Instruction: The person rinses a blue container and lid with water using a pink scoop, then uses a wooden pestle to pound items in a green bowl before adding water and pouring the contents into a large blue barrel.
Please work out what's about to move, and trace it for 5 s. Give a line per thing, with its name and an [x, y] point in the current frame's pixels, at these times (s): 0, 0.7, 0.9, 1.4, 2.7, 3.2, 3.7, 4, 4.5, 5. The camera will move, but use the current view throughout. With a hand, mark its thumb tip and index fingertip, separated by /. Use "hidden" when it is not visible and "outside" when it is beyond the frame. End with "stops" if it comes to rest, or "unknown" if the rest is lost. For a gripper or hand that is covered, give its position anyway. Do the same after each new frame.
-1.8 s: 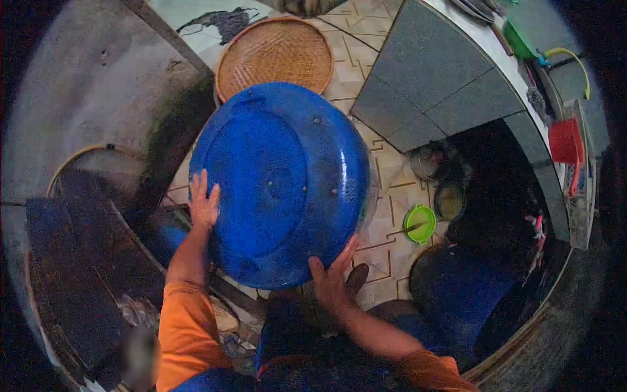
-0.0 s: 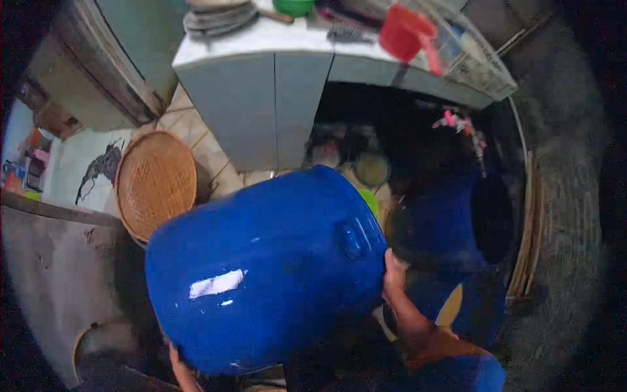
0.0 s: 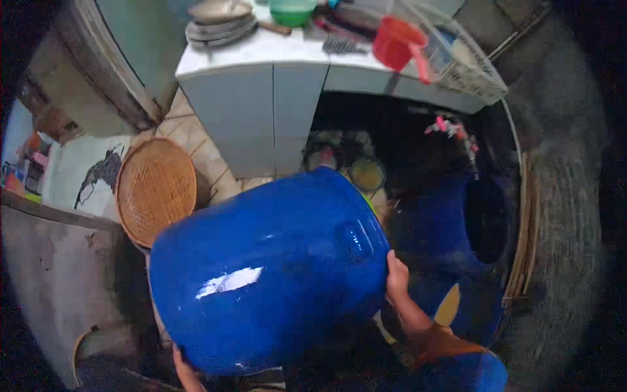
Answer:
large blue plastic barrel: [269, 272] [401, 279] [442, 286] [560, 278] [568, 242] [556, 238] [527, 228] [518, 233] stops
left hand: [171, 346]/[178, 335] [213, 331]/[241, 314] [227, 342]/[261, 324] [330, 348]/[381, 316] [516, 232]/[519, 253] [513, 231]/[513, 250] [511, 217]/[510, 232] [508, 210]/[501, 224] [509, 220]/[501, 219] [489, 221]/[483, 216]
right hand: [392, 254]/[380, 257] [524, 324]/[519, 328] [545, 336]/[543, 337] unknown

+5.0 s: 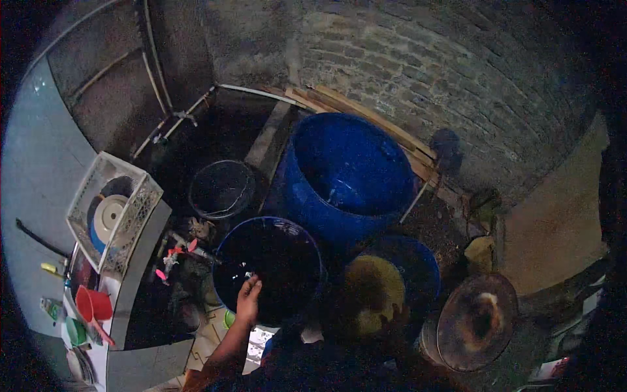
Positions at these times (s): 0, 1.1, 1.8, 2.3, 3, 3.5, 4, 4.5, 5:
pink-red water scoop: [94, 306] [94, 306] [104, 329] [220, 276] [262, 282] [314, 213] [344, 185] [369, 160] [344, 188]
left hand: [259, 283]/[257, 275] [167, 358]/[176, 348] [144, 369]/[149, 361] [217, 350]/[221, 338] [208, 359]/[206, 357] [212, 353]/[210, 353] [211, 337]/[210, 338] stops
right hand: [380, 318]/[395, 303] [349, 319]/[351, 307] [201, 371]/[196, 355] [225, 311]/[225, 310] [267, 290]/[269, 294] [345, 245]/[337, 247] [354, 175]/[352, 182] [377, 155]/[376, 152] [361, 179]/[360, 177]

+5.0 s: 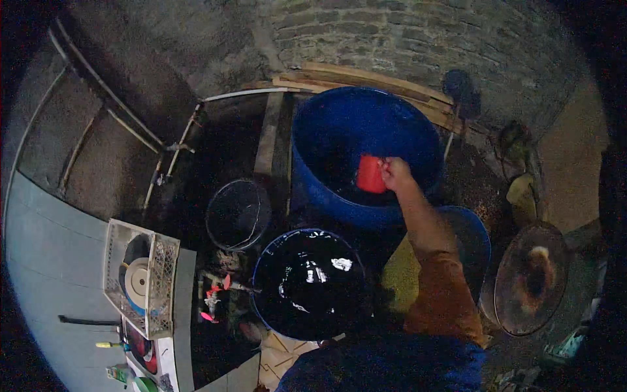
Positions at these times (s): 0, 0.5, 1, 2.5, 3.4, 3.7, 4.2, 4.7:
pink-red water scoop: [371, 173] [400, 170] [373, 123] [252, 311] [220, 389] [210, 386] [224, 376] [190, 371]
steel wool scourer: [166, 383] [166, 383] [166, 383] [166, 383] [166, 383] [166, 383] [167, 374] outside
left hand: [270, 353]/[270, 353] [270, 358]/[270, 358] [270, 370]/[271, 370] outside/[288, 391] outside outside [176, 372]/[160, 370] [206, 391]/outside
right hand: [388, 157]/[387, 155] [405, 160]/[401, 157] [373, 118]/[371, 125] [301, 364]/[293, 345] outside/[259, 390] outside/[246, 386] [264, 382]/[264, 374] [222, 377]/[223, 371]

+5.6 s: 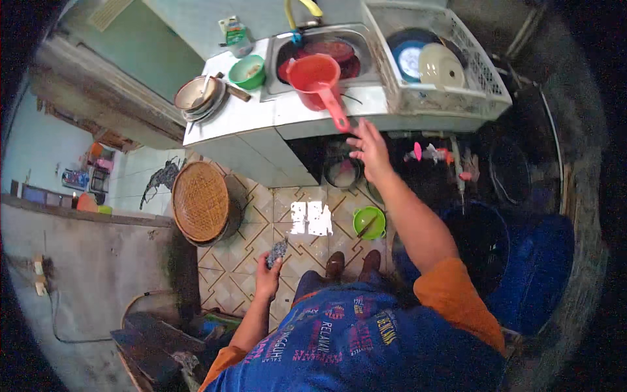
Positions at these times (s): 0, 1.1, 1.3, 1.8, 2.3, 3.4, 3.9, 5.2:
steel wool scourer: [277, 252] [374, 230] [369, 227] hidden hidden [275, 217] [306, 227] [354, 235]
flat wooden stick: [366, 227] [366, 227] [363, 229] [361, 225] [314, 240] [292, 209] [335, 222] [355, 258]
left hand: [278, 259]/[269, 252] [308, 302]/[304, 283] [305, 301]/[301, 281] [307, 291]/[302, 273] [314, 249]/[308, 244] [293, 231]/[298, 234] [323, 240]/[325, 246] [356, 251]/[354, 251]
right hand: [359, 124]/[356, 123] [367, 229]/[372, 231] [364, 225]/[369, 227] [354, 233]/[356, 229] [332, 246]/[325, 242] [292, 216]/[294, 205] [329, 209]/[334, 201] [355, 230]/[352, 216]

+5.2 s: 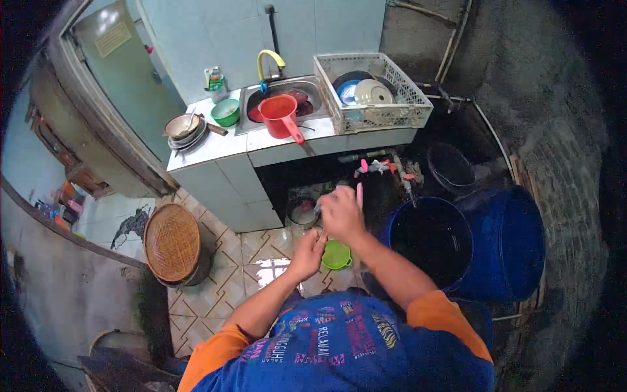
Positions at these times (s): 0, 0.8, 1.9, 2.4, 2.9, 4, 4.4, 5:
steel wool scourer: [319, 208] hidden [319, 214] [323, 207] [374, 181] [374, 175] [346, 203] [321, 222]
flat wooden stick: [324, 229] [331, 220] [323, 223] [326, 225] [310, 213] [317, 214] [309, 199] [301, 212]
left hand: [324, 237]/[323, 240] [324, 236]/[324, 240] [315, 236]/[317, 232] [320, 239]/[315, 244] [297, 242]/[302, 246] [305, 241]/[303, 238] [300, 228]/[298, 225] [321, 245]/[316, 235]
right hand: [321, 214]/[316, 200] [321, 218]/[323, 217] [322, 212]/[324, 207] [322, 208]/[327, 209] [383, 168]/[372, 174] [377, 164]/[369, 169] [356, 187]/[344, 197] [312, 226]/[318, 217]

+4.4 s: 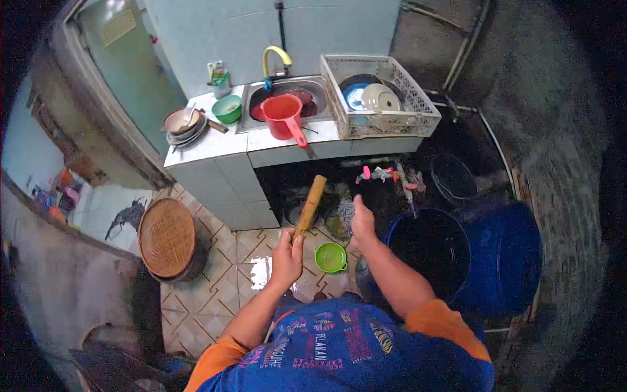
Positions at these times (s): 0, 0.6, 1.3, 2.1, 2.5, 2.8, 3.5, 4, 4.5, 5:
steel wool scourer: [347, 212] [320, 230] [371, 192] hidden hidden hidden hidden hidden hidden hidden
flat wooden stick: [310, 207] [300, 219] [314, 226] [332, 212] [326, 236] [327, 231] [325, 235] [323, 242] [318, 245] [338, 214]
left hand: [299, 235]/[297, 232] [319, 253]/[315, 242] [301, 250]/[293, 255] [320, 250]/[314, 257] [320, 258]/[318, 264] [316, 259]/[314, 267] [316, 252]/[315, 256] [319, 258]/[317, 258] stops
right hand: [358, 195]/[345, 205] [311, 234]/[317, 224] [360, 200]/[373, 196] [308, 238]/[311, 235] [332, 200]/[336, 196] [336, 195]/[344, 197] [327, 207]/[334, 204] [332, 214]/[336, 214] [313, 229]/[322, 226] [312, 241]/[313, 238]

